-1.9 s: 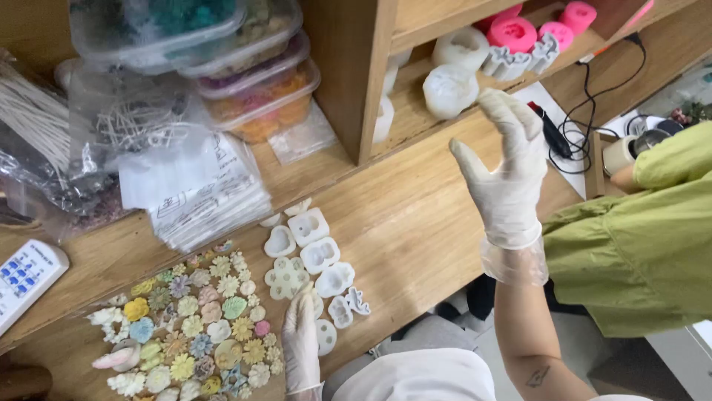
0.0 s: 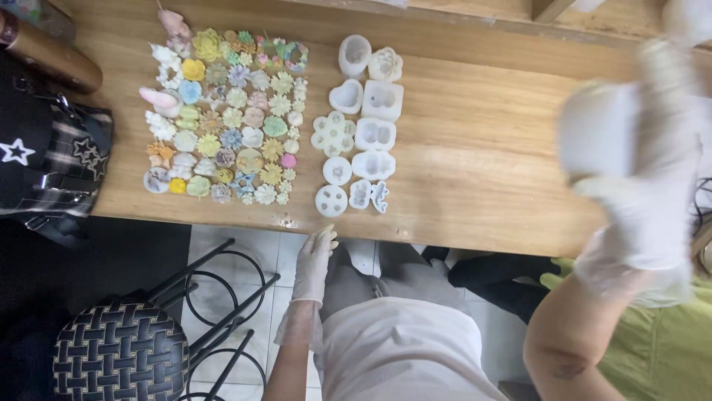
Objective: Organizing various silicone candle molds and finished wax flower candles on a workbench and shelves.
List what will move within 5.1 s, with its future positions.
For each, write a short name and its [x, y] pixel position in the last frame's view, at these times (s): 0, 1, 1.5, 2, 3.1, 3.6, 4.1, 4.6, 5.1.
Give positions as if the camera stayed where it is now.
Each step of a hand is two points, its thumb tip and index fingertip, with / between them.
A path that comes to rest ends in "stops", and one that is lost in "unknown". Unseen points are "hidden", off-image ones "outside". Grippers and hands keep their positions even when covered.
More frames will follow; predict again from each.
round white silicone mold: [595, 131] [363, 215] stops
small white cylindrical mold: hidden hidden hidden outside hidden [455, 171] [337, 219] [340, 217] [334, 220]
left hand: [327, 233]/[334, 227] [345, 222]/[350, 220] [338, 224]/[339, 220] [393, 206]/[389, 188] [323, 232]/[322, 221] [300, 228]/[304, 222] [330, 230]/[335, 223] [334, 230]/[338, 222] [304, 213]/[307, 200]
right hand: [534, 203]/[570, 90] [358, 236]/[374, 202] [368, 235]/[380, 200] [623, 160]/[669, 132] unknown

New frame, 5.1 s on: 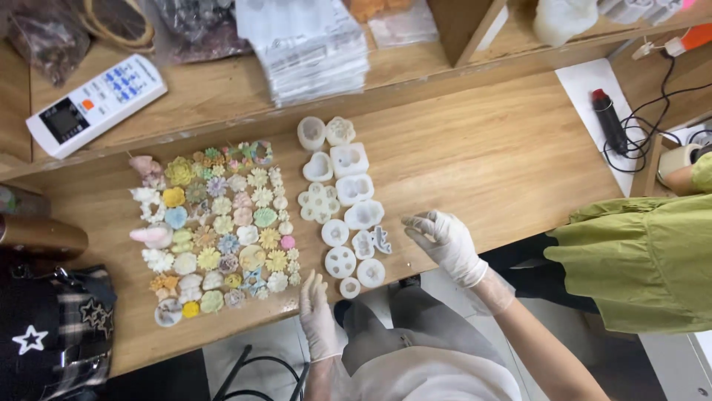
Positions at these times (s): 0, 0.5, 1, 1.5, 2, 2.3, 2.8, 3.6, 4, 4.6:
small white cylindrical mold: [491, 43] [491, 43] [490, 35] [446, 169] [387, 260] [385, 258] [376, 265] stops
cream round silicone mold: outside outside outside outside outside outside outside outside outside [529, 114]
left hand: [319, 287]/[316, 274] [387, 246]/[371, 224] [393, 249]/[371, 234] [354, 273]/[355, 267] [373, 276]/[381, 278] [378, 272]/[386, 275] [385, 278]/[390, 283] [422, 230]/[427, 228] [402, 236]/[407, 231] [393, 232]/[397, 228]
right hand: [408, 234]/[404, 223] [510, 102]/[541, 61] [473, 62]/[502, 28] [444, 188]/[457, 171] [395, 269]/[391, 258] [394, 269]/[388, 256] [409, 261]/[400, 249] [593, 24]/outside [565, 22]/outside [505, 139]/[529, 122]

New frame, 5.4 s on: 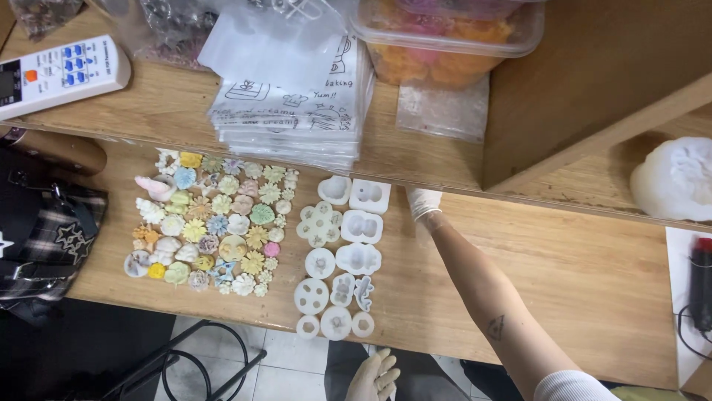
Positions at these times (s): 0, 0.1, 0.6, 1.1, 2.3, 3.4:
white flower silicone mold: [675, 180] [675, 180] [675, 180] [675, 180] [588, 241] [409, 201]
left hand: [372, 355]/[386, 353] [368, 363]/[380, 360] [372, 340]/[382, 336] [384, 314]/[394, 319] [363, 311]/[367, 304] [345, 375]/[346, 363]
right hand: [406, 173]/[413, 170] [406, 169]/[413, 166] [436, 225]/[445, 212] [517, 343]/[523, 333] [561, 280]/[612, 269] [400, 206]/[407, 201]

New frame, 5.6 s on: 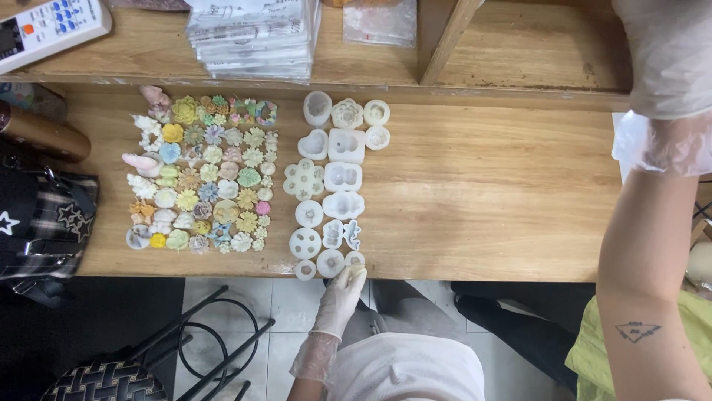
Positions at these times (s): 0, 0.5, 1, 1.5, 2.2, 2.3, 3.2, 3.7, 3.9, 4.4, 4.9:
cream patterned round mold: hidden [461, 182] [381, 155] [379, 159] [383, 170] stops
pink round silicone mold: outside outside outside outside outside outside outside outside outside [416, 186] [409, 180]
left hand: [363, 275]/[361, 271] [368, 282]/[364, 280] [356, 300]/[355, 296] [359, 292]/[358, 289] [369, 279]/[371, 270] [379, 272]/[382, 263] [379, 287]/[385, 276] [374, 286]/[374, 285] [370, 292]/[372, 290] [367, 293]/[365, 288] [347, 305]/[347, 300]
right hand: [604, 10]/outside [440, 197]/[485, 156] [368, 164]/[392, 133] [365, 167]/[392, 141] [532, 198]/[562, 184] [617, 188]/[638, 180] [697, 88]/outside outside outside [412, 206]/[425, 190] [399, 191]/[409, 181]

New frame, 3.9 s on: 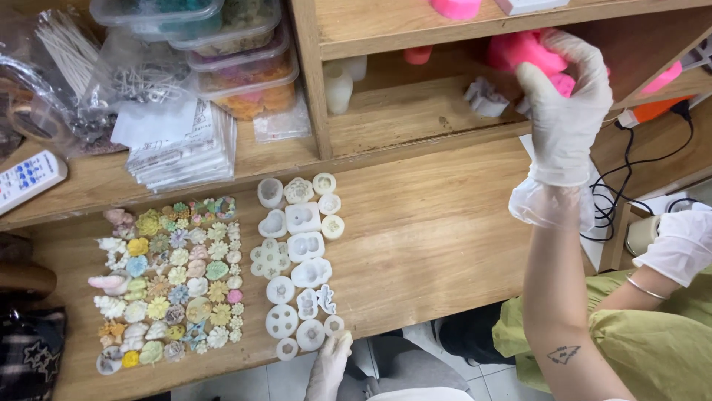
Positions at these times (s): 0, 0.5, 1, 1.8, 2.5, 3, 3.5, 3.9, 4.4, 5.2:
pink round silicone mold: [532, 56] [352, 224] [356, 224] [361, 230] stops
translucent white round mold: hidden hidden hidden hidden hidden hidden hidden [395, 249] [405, 255] [336, 240]
small gray figure-shaped mold: [327, 299] [327, 299] [327, 299] [327, 299] [327, 299] [327, 299] [333, 284] [332, 284] [331, 283] [326, 281]
left hand: [346, 338]/[349, 336] [342, 339]/[341, 335] [328, 359]/[328, 355] [352, 333]/[354, 327] [321, 316]/[322, 314] [319, 321]/[323, 319] [334, 304]/[332, 298] [343, 275]/[344, 265] [330, 277]/[327, 271] [329, 292]/[322, 277]
right hand: [524, 68]/[546, 42] [352, 241]/[358, 225] [349, 236]/[355, 224] [408, 131]/[407, 115] [392, 123]/[383, 107] [386, 264]/[384, 260] [497, 150]/[481, 133] [409, 239]/[391, 239] [416, 243]/[404, 248] [329, 245]/[337, 240]

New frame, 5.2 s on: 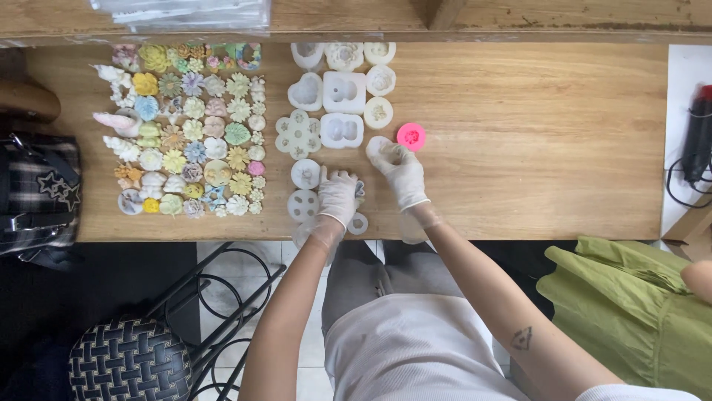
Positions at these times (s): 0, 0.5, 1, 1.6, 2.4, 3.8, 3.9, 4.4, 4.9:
small translucent cup mold: outside outside outside outside hidden [380, 176] [382, 172] [376, 169] [372, 170]
left hand: [359, 204]/[355, 186] [360, 237]/[346, 217] [373, 228]/[365, 209] [397, 234]/[394, 216] [371, 241]/[366, 229] [364, 248]/[360, 235] [364, 246]/[358, 233] stops
right hand: [372, 158]/[382, 152] [375, 155]/[385, 125] [450, 177]/[454, 167] outside outside [372, 186]/[383, 161] [372, 181]/[384, 156] [375, 181]/[390, 147] [373, 177]/[378, 155]

